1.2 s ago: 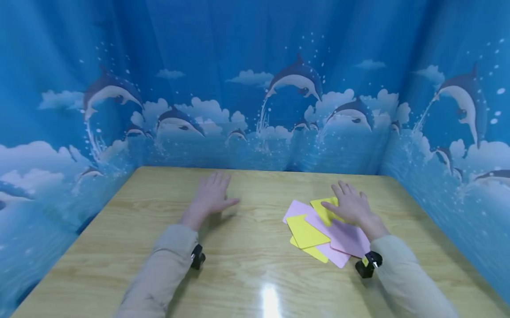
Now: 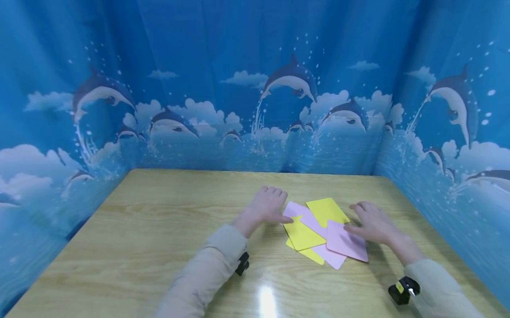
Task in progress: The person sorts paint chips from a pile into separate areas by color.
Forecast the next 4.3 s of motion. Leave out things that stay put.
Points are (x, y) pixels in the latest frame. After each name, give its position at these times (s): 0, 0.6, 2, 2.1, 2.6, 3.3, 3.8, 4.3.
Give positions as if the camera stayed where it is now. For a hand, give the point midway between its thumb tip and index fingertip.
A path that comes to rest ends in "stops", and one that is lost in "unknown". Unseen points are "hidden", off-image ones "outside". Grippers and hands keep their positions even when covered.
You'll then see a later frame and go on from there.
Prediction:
pink paint chip: (347, 241) (347, 241) (342, 242) (342, 242) (331, 231) (311, 225) (295, 217) (282, 212)
left hand: (288, 210) (318, 222) (338, 243) (338, 243) (323, 233) (303, 225) (287, 219) (273, 217)
right hand: (346, 217) (346, 229) (347, 244) (346, 243) (337, 236) (318, 229) (302, 220) (291, 215)

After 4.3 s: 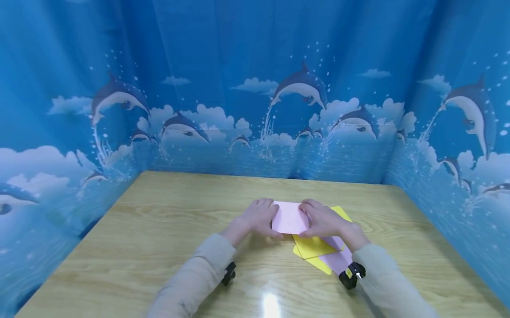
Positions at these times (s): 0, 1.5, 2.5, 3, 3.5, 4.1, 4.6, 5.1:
pink paint chip: (289, 218) (251, 217) (244, 218) stops
left hand: (280, 222) (243, 219) (238, 220) (246, 217) (262, 216) (281, 219) (298, 221) (307, 224)
right hand: (298, 221) (257, 219) (250, 219) (258, 215) (281, 214) (310, 213) (330, 217) (332, 223)

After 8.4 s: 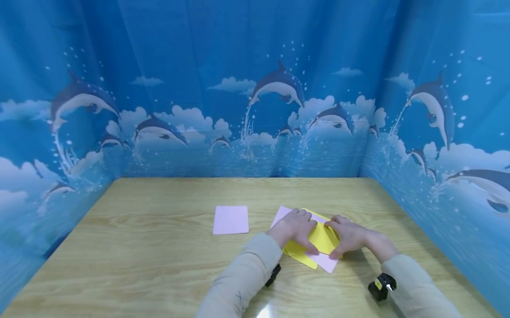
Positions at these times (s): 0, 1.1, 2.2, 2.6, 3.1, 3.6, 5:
yellow paint chip: (322, 238) (322, 238) (305, 229) (288, 229) (269, 233) (247, 245) (228, 257)
left hand: (316, 239) (317, 239) (297, 230) (280, 232) (261, 239) (238, 252) (222, 263)
right hand: (326, 242) (325, 241) (309, 231) (293, 232) (276, 238) (255, 249) (235, 263)

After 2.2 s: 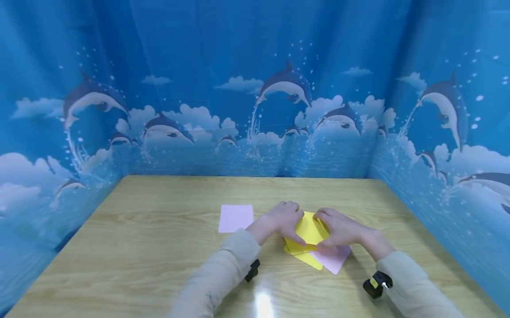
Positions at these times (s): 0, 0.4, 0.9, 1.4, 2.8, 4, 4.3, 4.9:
yellow paint chip: (311, 230) (294, 229) (275, 233) (253, 244) (234, 256) (226, 248) stops
left hand: (302, 230) (285, 232) (266, 238) (243, 251) (227, 262) (249, 240) (262, 232) (285, 227)
right hand: (315, 232) (299, 232) (282, 238) (260, 249) (240, 262) (268, 237) (285, 235) (308, 231)

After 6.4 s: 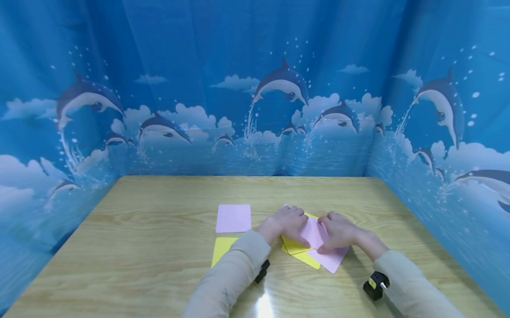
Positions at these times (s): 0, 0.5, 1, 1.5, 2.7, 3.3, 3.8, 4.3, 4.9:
pink paint chip: (313, 232) (315, 234) (315, 234) (311, 230) (277, 220) (258, 217) (241, 215) (234, 216) (231, 219)
left hand: (308, 234) (310, 236) (310, 237) (304, 232) (270, 222) (251, 220) (238, 218) (229, 218) (227, 220)
right hand: (317, 237) (318, 238) (318, 236) (315, 233) (287, 224) (267, 219) (252, 215) (243, 216) (239, 218)

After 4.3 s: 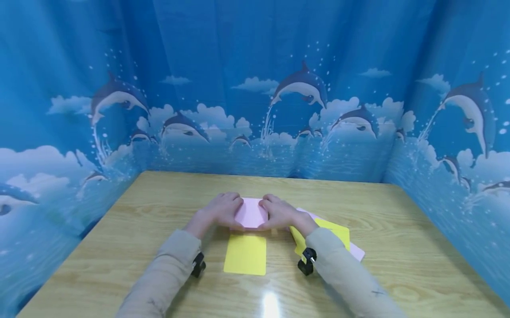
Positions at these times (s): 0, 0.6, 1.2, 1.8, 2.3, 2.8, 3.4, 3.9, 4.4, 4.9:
left hand: (244, 216) (241, 218) (240, 219) (242, 218) (253, 216) (267, 217) (285, 224) (300, 227) (317, 235) (321, 238)
right hand: (257, 215) (253, 217) (252, 218) (254, 216) (268, 213) (288, 215) (312, 222) (326, 230) (334, 239) (335, 241)

